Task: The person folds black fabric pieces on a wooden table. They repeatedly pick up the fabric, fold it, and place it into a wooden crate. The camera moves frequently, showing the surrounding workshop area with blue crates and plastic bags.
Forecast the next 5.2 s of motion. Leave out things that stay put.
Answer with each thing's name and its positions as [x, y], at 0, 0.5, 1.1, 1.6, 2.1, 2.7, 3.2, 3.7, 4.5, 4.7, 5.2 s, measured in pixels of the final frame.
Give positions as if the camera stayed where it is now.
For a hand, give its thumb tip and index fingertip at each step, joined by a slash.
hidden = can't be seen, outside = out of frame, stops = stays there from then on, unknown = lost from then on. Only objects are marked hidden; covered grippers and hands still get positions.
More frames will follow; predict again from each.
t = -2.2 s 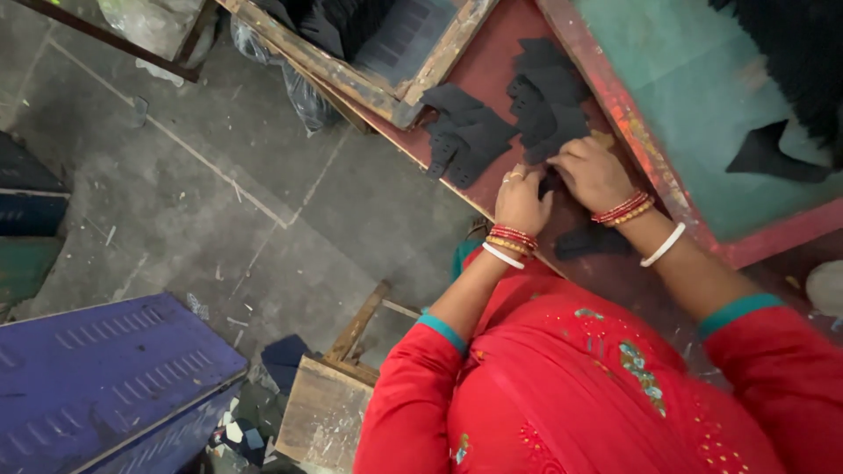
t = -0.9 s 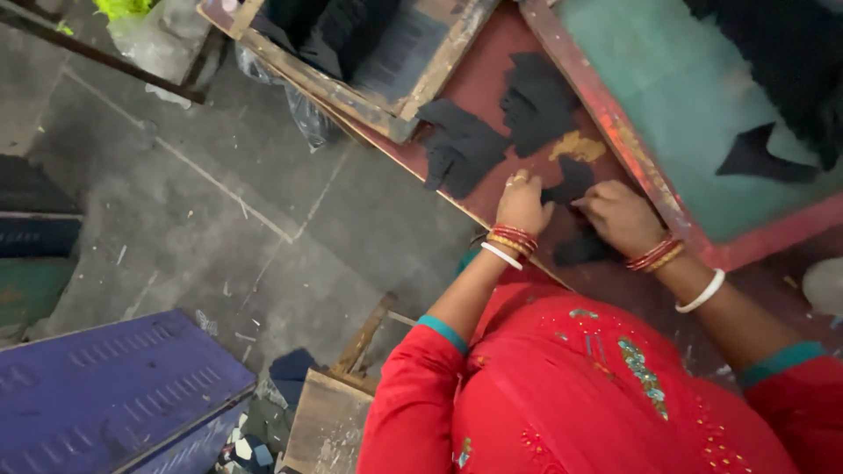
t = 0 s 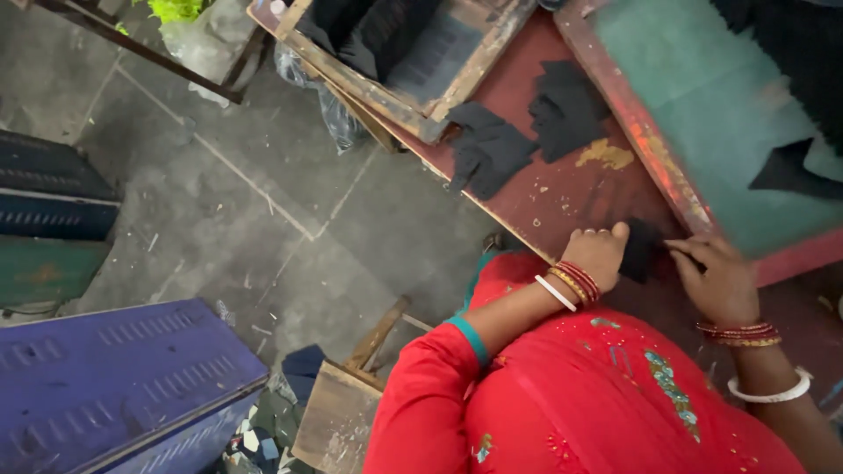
stack of black fabric pieces: [489, 149] [511, 165] [549, 182] [553, 180] [532, 187] [552, 164] [561, 164] [558, 177] [564, 186] [548, 189] [561, 186]
black fabric cutout: [639, 248] [653, 271] [653, 271] [658, 269] hidden hidden hidden hidden hidden hidden hidden
black fabric cutout: [636, 263] [655, 273] [675, 284] [660, 283] hidden hidden hidden hidden hidden hidden hidden
left hand: [615, 256]/[614, 238] [525, 199]/[511, 176] [534, 210]/[504, 187] [532, 211]/[500, 177] [554, 222]/[534, 193] [558, 205]/[530, 181] [557, 201]/[537, 173] [561, 204]/[534, 157] [571, 204]/[553, 167] [553, 207]/[534, 162] [561, 205]/[546, 162]
right hand: [677, 255]/[672, 241] [576, 209]/[580, 174] [737, 241]/[744, 230] [666, 290]/[674, 263] [558, 210]/[556, 206] [572, 167]/[574, 118] [585, 177]/[580, 146] [581, 185]/[574, 131] [584, 197]/[586, 128] [580, 193]/[587, 134] [597, 186]/[591, 165]

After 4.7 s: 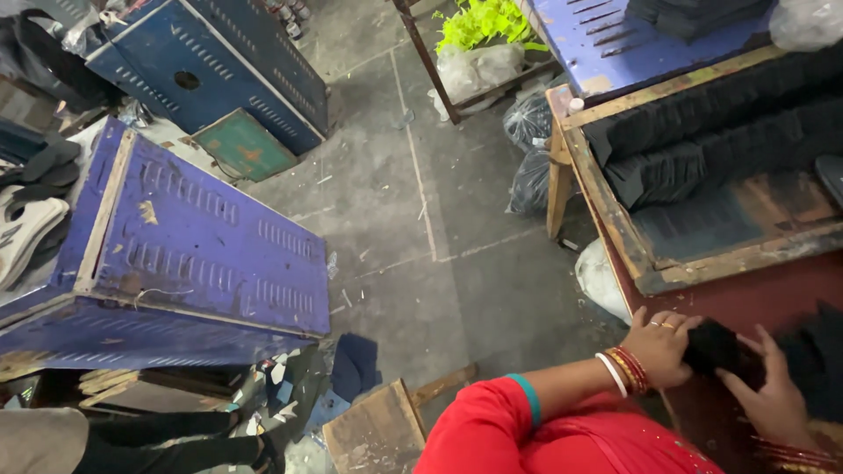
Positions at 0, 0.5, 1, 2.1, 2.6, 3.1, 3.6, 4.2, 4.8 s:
stack of black fabric pieces: [715, 349] [724, 355] [719, 366] [724, 361] [729, 379] [713, 373] [697, 365] [676, 363] [697, 387]
left hand: [689, 367]/[696, 317] [699, 370]/[709, 324] [688, 376]/[703, 327] [705, 383]/[717, 325] [698, 393]/[732, 345] [692, 388]/[697, 355] [689, 389]/[680, 345] [660, 365]/[645, 356] [674, 407]/[687, 387]
right hand: [726, 373]/[768, 328] [736, 379]/[743, 356] [721, 389]/[760, 333] [704, 392]/[748, 361] [753, 416]/[757, 401] outside/[829, 468] [718, 442]/[714, 438] [718, 419]/[737, 417] [789, 416]/[793, 414]

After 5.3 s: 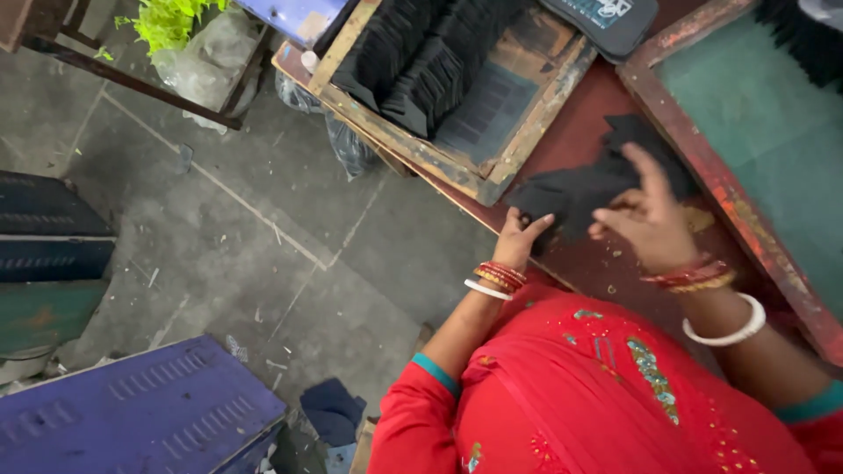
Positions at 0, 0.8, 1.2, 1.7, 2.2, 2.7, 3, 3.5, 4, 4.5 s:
stack of black fabric pieces: [556, 204] [574, 218] [575, 214] [557, 210] [554, 207] [524, 161] [520, 147] [428, 108] [412, 101] [421, 104]
left hand: [547, 221]/[537, 209] [555, 242]/[550, 192] [566, 233]/[553, 182] [464, 166]/[464, 165] [435, 119]/[424, 120] [448, 126]/[407, 118] [437, 130]/[413, 123] [426, 135]/[422, 117] [424, 96]/[377, 105] [438, 109]/[394, 90]
right hand: [602, 216]/[627, 152] [587, 236]/[587, 172] [567, 235]/[578, 177] [566, 227]/[576, 187] [558, 224]/[571, 183] [532, 185]/[550, 136] [524, 169]/[538, 126] [430, 125]/[444, 90] [422, 127]/[433, 81] [446, 110]/[442, 92]

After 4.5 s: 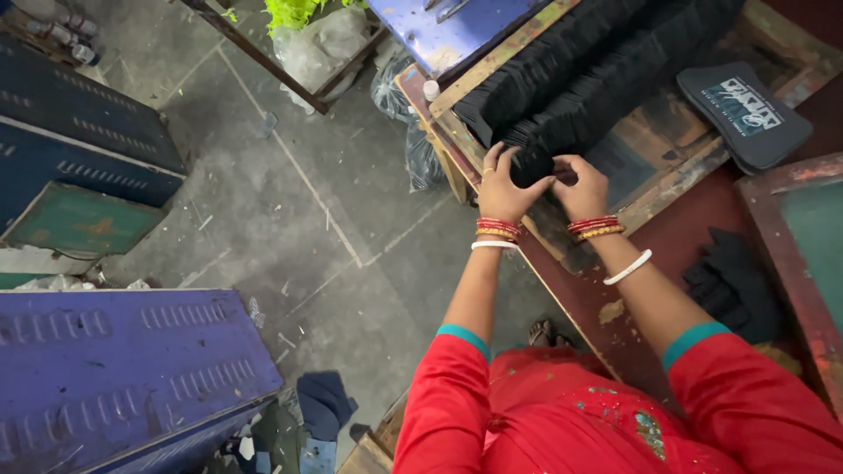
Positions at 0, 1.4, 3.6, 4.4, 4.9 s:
small bundle of black fabric pieces: hidden [494, 192] [602, 280] [505, 241] [591, 183]
stack of grey logo-printed panels: [744, 113] [744, 113] hidden [659, 99] outside
left hand: [550, 178]/[513, 143] [513, 190]/[493, 180] [601, 249]/[608, 240] [499, 262]/[493, 242] [568, 200]/[566, 173]

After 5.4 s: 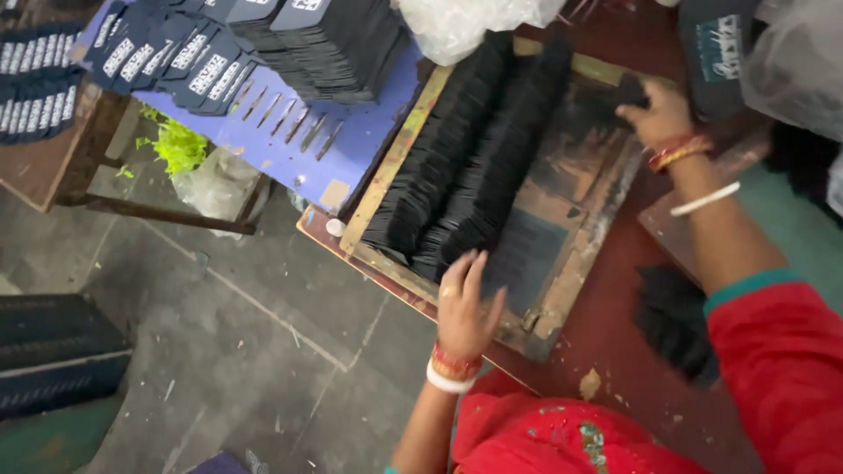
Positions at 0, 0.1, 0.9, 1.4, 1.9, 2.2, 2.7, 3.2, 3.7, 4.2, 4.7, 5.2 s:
loose pile of black fabric pieces: [674, 323] [674, 323] [674, 323] [660, 337] [671, 406] [684, 379] [693, 369] [686, 403] [684, 388] [694, 417] stops
small bundle of black fabric pieces: [616, 100] [617, 79] [608, 112] stops
small dark red rag: hidden hidden hidden outside hidden hidden hidden [738, 453] [710, 447] outside outside outside
black fabric cutout: hidden hidden hidden hidden hidden hidden hidden [607, 399] [577, 384] stops
left hand: [504, 291]/[483, 254] [480, 318]/[465, 286] [513, 355]/[516, 340] [675, 380]/[656, 329] [699, 440]/[703, 378] [698, 456]/[683, 423] [688, 440]/[679, 413] [646, 431]/[628, 399] [678, 433]/[667, 406] [722, 459]/[708, 418] outside outside
right hand: [614, 114]/[627, 90] [618, 95]/[633, 72] [717, 184]/[734, 164] outside outside outside/[796, 460] [730, 455]/[715, 433] [758, 456]/[751, 439] [732, 454]/[712, 437] outside outside outside

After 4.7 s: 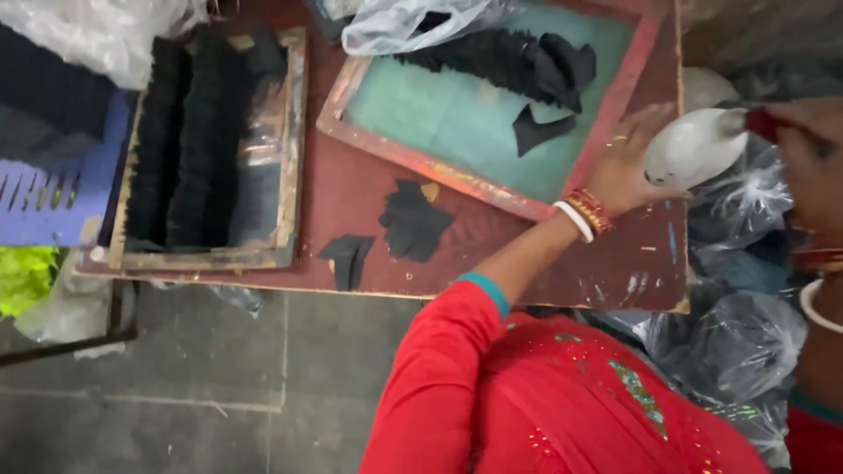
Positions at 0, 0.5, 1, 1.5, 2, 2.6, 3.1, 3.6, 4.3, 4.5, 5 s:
loose pile of black fabric pieces: [414, 221] [414, 221] [414, 221] [422, 208] [435, 208] [433, 210] [425, 212] [385, 212] stops
white plastic bottle: [695, 147] [692, 146] [714, 140] [635, 149] stops
small dark red rag: [761, 124] [800, 207] [769, 121] [570, 187] [451, 227] [483, 217] hidden hidden hidden hidden hidden
black fabric cutout: hidden hidden hidden hidden [405, 242] [320, 260] [301, 279] stops
black fabric cutout: hidden hidden hidden hidden hidden hidden [439, 235] [418, 231] [352, 262] stops
left hand: [687, 193]/[665, 107] [742, 167]/[807, 140] [726, 165]/[721, 113] [459, 230]/[412, 210] [463, 255]/[449, 239] [398, 258]/[376, 249] [453, 248]/[438, 239] [438, 240]/[415, 221] [419, 245]/[395, 230] [434, 236]/[421, 226] [414, 244]/[384, 232]
right hand: [791, 131]/[781, 124] [814, 213]/[814, 192] [785, 133]/[787, 120] [578, 157]/[568, 148] [462, 227]/[451, 221] [493, 217]/[481, 213] [491, 237]/[474, 237] [435, 219]/[422, 216] [449, 212]/[439, 207] [441, 221]/[425, 220] [451, 206]/[438, 204]

